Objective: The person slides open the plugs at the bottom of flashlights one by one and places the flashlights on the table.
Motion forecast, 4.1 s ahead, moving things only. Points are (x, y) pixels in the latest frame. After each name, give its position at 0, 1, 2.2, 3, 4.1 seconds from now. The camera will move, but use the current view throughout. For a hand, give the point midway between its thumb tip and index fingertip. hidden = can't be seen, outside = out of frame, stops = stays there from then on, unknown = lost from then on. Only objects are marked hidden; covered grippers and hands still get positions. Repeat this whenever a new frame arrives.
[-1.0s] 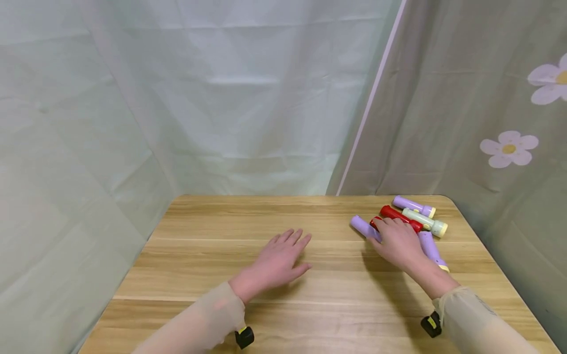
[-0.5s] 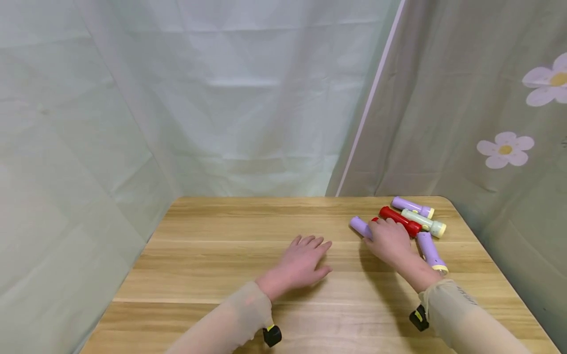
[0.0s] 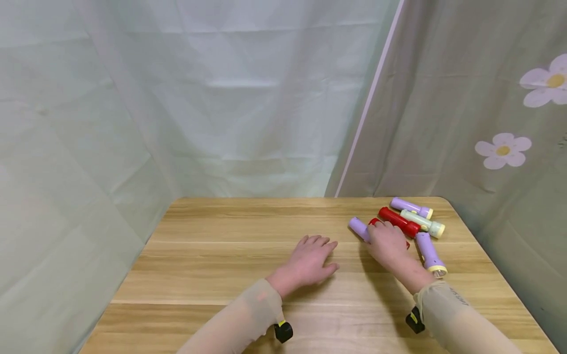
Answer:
purple flashlight with yellow rim: (363, 231) (357, 234) (356, 234) (359, 234) (344, 236)
left hand: (328, 254) (327, 256) (326, 256) (310, 247) (312, 231)
right hand: (361, 240) (352, 242) (354, 243) (352, 238) (332, 240)

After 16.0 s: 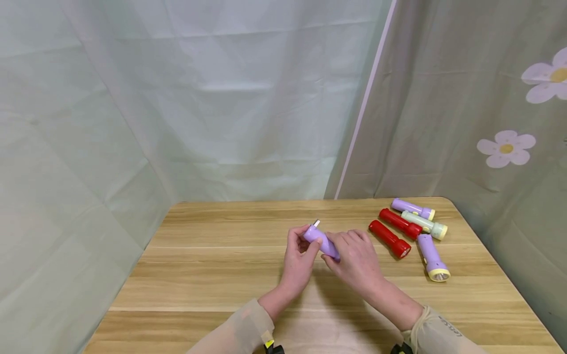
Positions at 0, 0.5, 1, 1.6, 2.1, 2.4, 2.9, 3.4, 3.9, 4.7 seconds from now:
purple flashlight with yellow rim: (326, 245) (326, 245) (327, 244) (329, 243) (329, 240) (327, 238) (323, 241) (307, 247) (263, 244) (213, 238)
left hand: (306, 234) (306, 234) (307, 232) (307, 229) (311, 237) (316, 238) (311, 238) (296, 244) (255, 240) (203, 232)
right hand: (315, 246) (315, 247) (317, 246) (316, 244) (317, 241) (316, 240) (311, 244) (323, 247) (339, 255) (342, 261)

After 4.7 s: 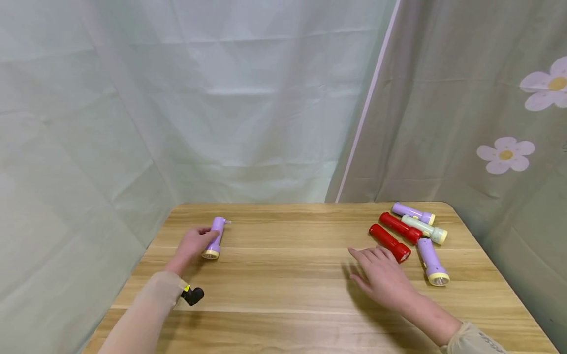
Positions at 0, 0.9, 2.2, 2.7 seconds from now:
left hand: (205, 232) (198, 231) (223, 209) (264, 222)
right hand: (342, 263) (342, 264) (356, 249) (380, 238)

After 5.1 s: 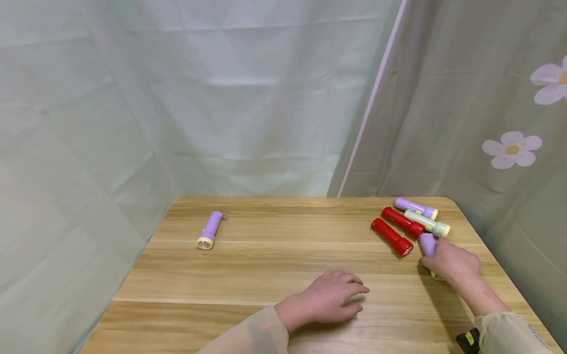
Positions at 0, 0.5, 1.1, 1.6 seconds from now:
purple flashlight with yellow rim: (430, 251) (432, 250) (443, 249) (415, 239)
left hand: (356, 301) (363, 303) (354, 287) (334, 267)
right hand: (424, 256) (427, 257) (436, 254) (405, 242)

